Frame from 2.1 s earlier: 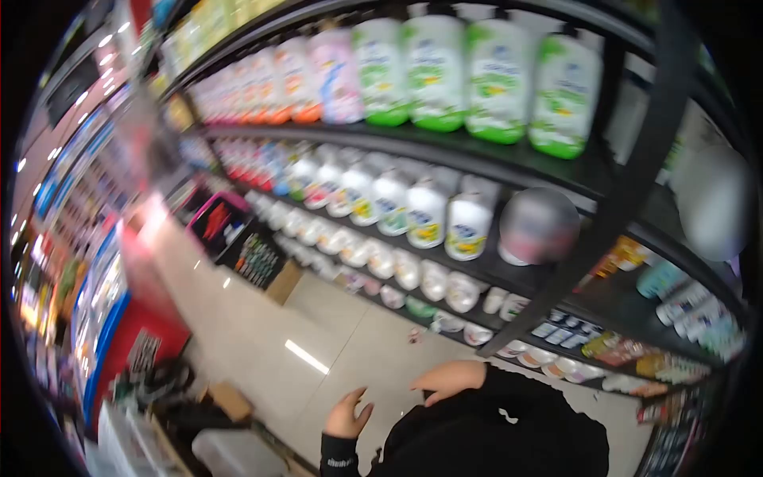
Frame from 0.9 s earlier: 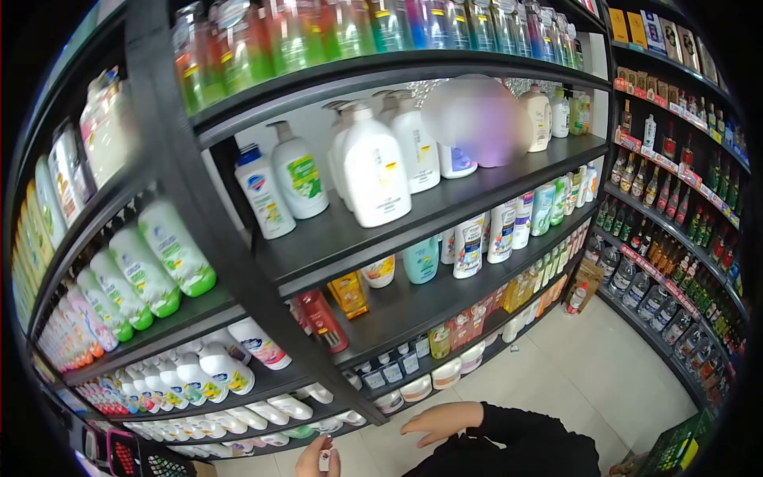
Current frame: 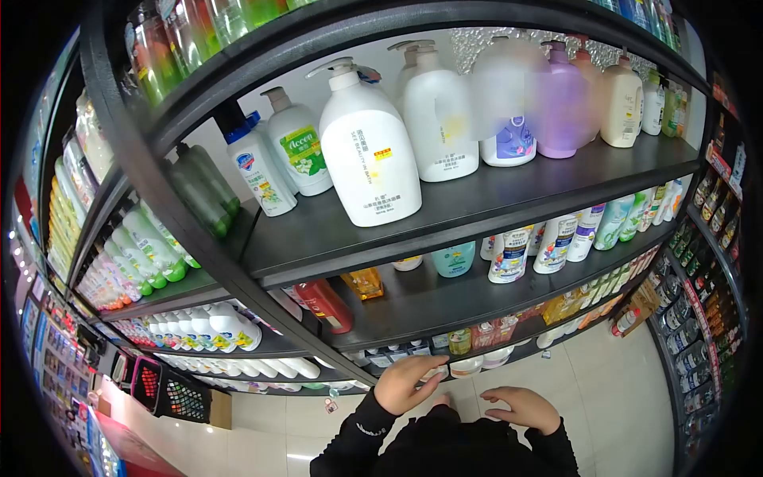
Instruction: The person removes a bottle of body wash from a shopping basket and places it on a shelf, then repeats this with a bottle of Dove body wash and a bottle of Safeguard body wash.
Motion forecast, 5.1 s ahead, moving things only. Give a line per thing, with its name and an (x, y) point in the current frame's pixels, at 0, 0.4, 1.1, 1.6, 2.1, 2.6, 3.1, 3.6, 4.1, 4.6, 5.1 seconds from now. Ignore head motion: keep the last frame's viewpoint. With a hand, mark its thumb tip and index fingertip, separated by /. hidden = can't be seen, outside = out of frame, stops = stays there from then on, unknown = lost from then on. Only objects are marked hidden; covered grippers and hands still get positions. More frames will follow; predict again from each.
large white pump bottle of body wash: (368, 153) (368, 153) (371, 151) (439, 137) (450, 131) (450, 136) (450, 136) (450, 136) hidden hidden hidden
left hand: (437, 378)/(442, 360) (407, 331)/(411, 317) (376, 217)/(341, 184) (438, 208)/(400, 172) (448, 200)/(413, 167) (423, 190)/(395, 170) (365, 473)/(367, 436) (347, 462)/(343, 446) (298, 476)/(290, 466) outside (210, 463)/(208, 460)
right hand: (488, 415)/(485, 396) (463, 366)/(459, 350) (402, 196)/(411, 148) (459, 180)/(470, 143) (469, 177)/(480, 134) (483, 179)/(505, 132) (537, 465)/(556, 453) (444, 449)/(443, 449) (311, 472)/(309, 464) outside (211, 441)/(210, 437)

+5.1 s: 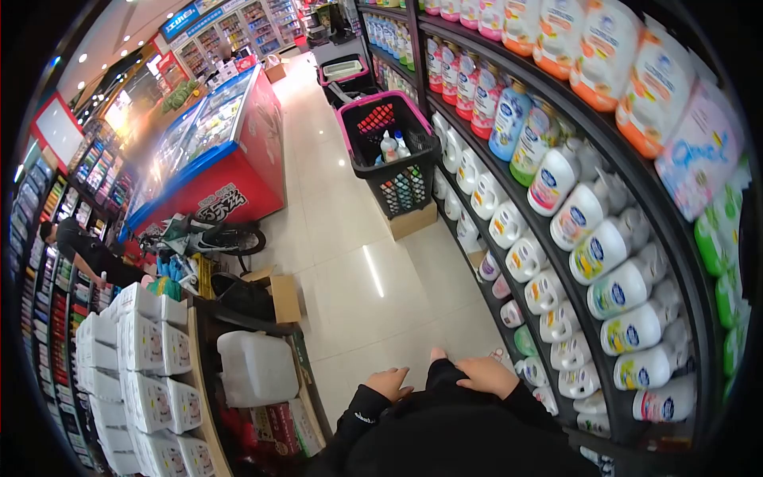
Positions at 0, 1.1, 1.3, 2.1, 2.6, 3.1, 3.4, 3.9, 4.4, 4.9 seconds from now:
left hand: (412, 388)/(406, 369) (287, 229)/(286, 221) (289, 213)/(289, 206) (319, 140)/(323, 137) (346, 120)/(352, 119) (366, 134)/(370, 136) (376, 154)/(378, 157) (384, 168)/(377, 172) (390, 181)/(382, 190) (388, 187)/(381, 198)
right hand: (459, 386)/(458, 369) (321, 220)/(323, 213) (320, 207)/(324, 201) (337, 146)/(342, 141) (345, 133)/(354, 131) (354, 127)/(361, 127) (367, 149)/(372, 153) (374, 166)/(383, 166) stops

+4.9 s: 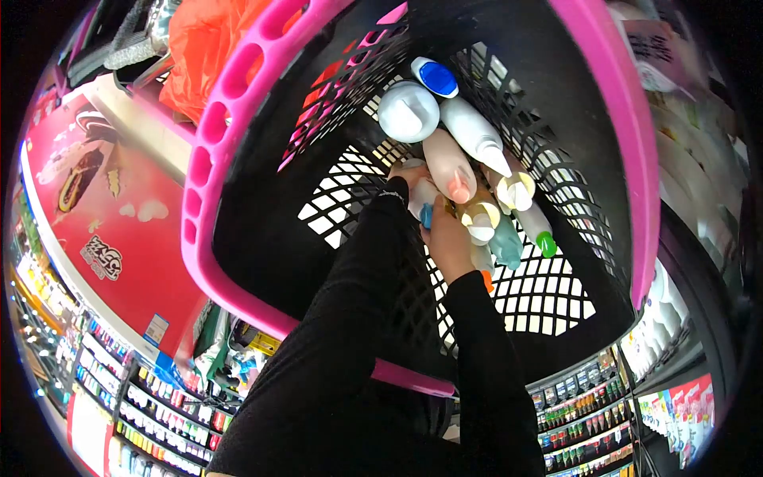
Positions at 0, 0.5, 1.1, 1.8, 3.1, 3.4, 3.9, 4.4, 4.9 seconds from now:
white Dove bottle with blue pump: (421, 194) (422, 235) outside hidden outside outside outside outside (553, 474)
left hand: (427, 168)/(407, 168) (419, 193)/(406, 189) (494, 467)/(516, 445) unknown
right hand: (423, 226)/(441, 198) (431, 310)/(449, 272) outside unknown

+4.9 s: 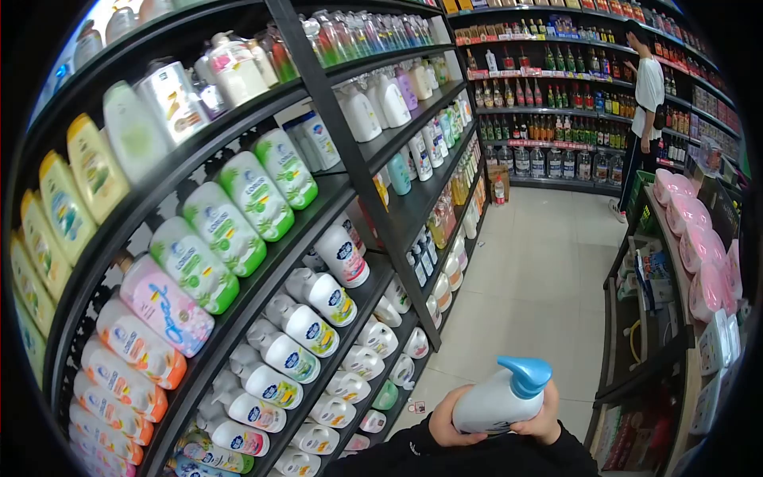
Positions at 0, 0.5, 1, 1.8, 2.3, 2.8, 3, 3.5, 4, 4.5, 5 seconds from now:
white Dove bottle with blue pump: (498, 402) (539, 312) (508, 227) (501, 171) (512, 150) (495, 134) (486, 127) (473, 119) (470, 98) (452, 74) (443, 75)
left hand: (483, 437)/(479, 388) (523, 352)/(521, 303) (503, 253)/(495, 228) (503, 186)/(490, 175) (512, 165)/(505, 158) (494, 142)/(488, 136) (485, 135)/(480, 129) (475, 128)/(469, 124) (476, 107)/(464, 104) (461, 82)/(447, 80) (449, 82)/(439, 79)
right hand: (509, 431)/(519, 370) (551, 323)/(560, 285) (514, 224)/(520, 211) (508, 168)/(505, 161) (518, 142)/(515, 142) (500, 129)/(503, 132) (490, 122)/(493, 124) (477, 113)/(473, 112) (476, 94)/(467, 92) (457, 70)/(448, 70) (447, 72)/(438, 71)

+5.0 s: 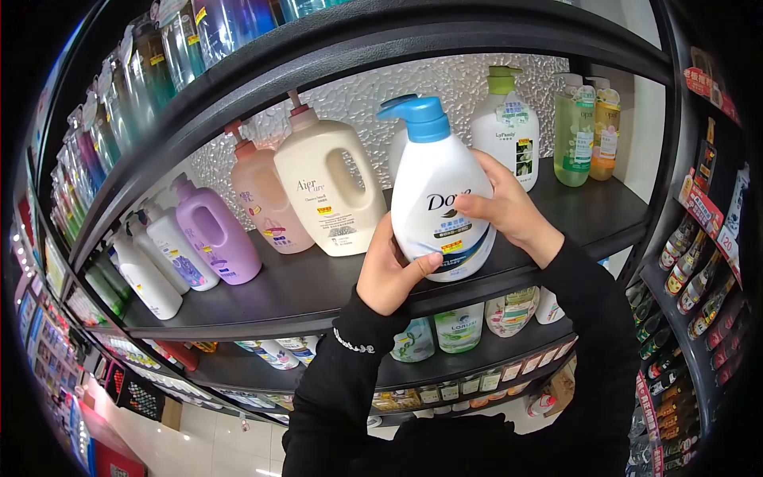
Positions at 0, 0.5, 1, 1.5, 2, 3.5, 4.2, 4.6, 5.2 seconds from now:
white Dove bottle with blue pump: (442, 203) (442, 201) (440, 200) (431, 185) (428, 181) hidden hidden hidden hidden
left hand: (443, 256)/(420, 206) (441, 246)/(417, 200) (436, 281)/(396, 216) (438, 254)/(394, 198) (438, 253)/(391, 199) outside outside outside outside
right hand: (455, 201)/(444, 165) (452, 189)/(443, 167) (474, 227)/(472, 181) (463, 210)/(462, 171) (459, 207)/(458, 169) outside outside (202, 465)/(201, 459) (150, 464)/(150, 460)

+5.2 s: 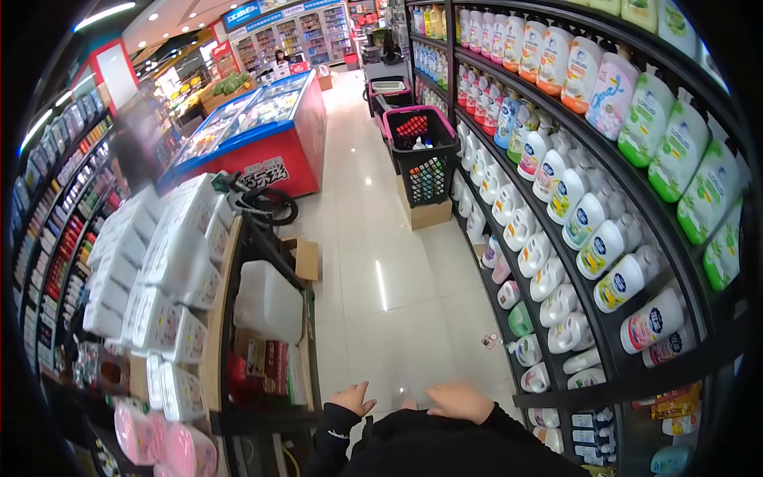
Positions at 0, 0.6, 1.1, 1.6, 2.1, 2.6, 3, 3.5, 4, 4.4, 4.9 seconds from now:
left hand: (377, 404)/(365, 386) (392, 306)/(386, 295) (384, 241)/(379, 235) (351, 189)/(348, 187) (350, 166)/(348, 166) (378, 128)/(379, 128) (397, 125)/(402, 125) (405, 127)/(408, 129) (412, 143)/(414, 144) (411, 151)/(410, 155) (416, 151)/(417, 159)
right hand: (432, 413)/(436, 397) (439, 289)/(442, 280) (435, 230)/(438, 224) (383, 173)/(387, 171) (374, 149)/(376, 148) (392, 133)/(395, 131) (401, 131)/(407, 130) (392, 118)/(397, 118) (396, 125)/(401, 126) (404, 135)/(408, 136) (413, 144)/(422, 142)

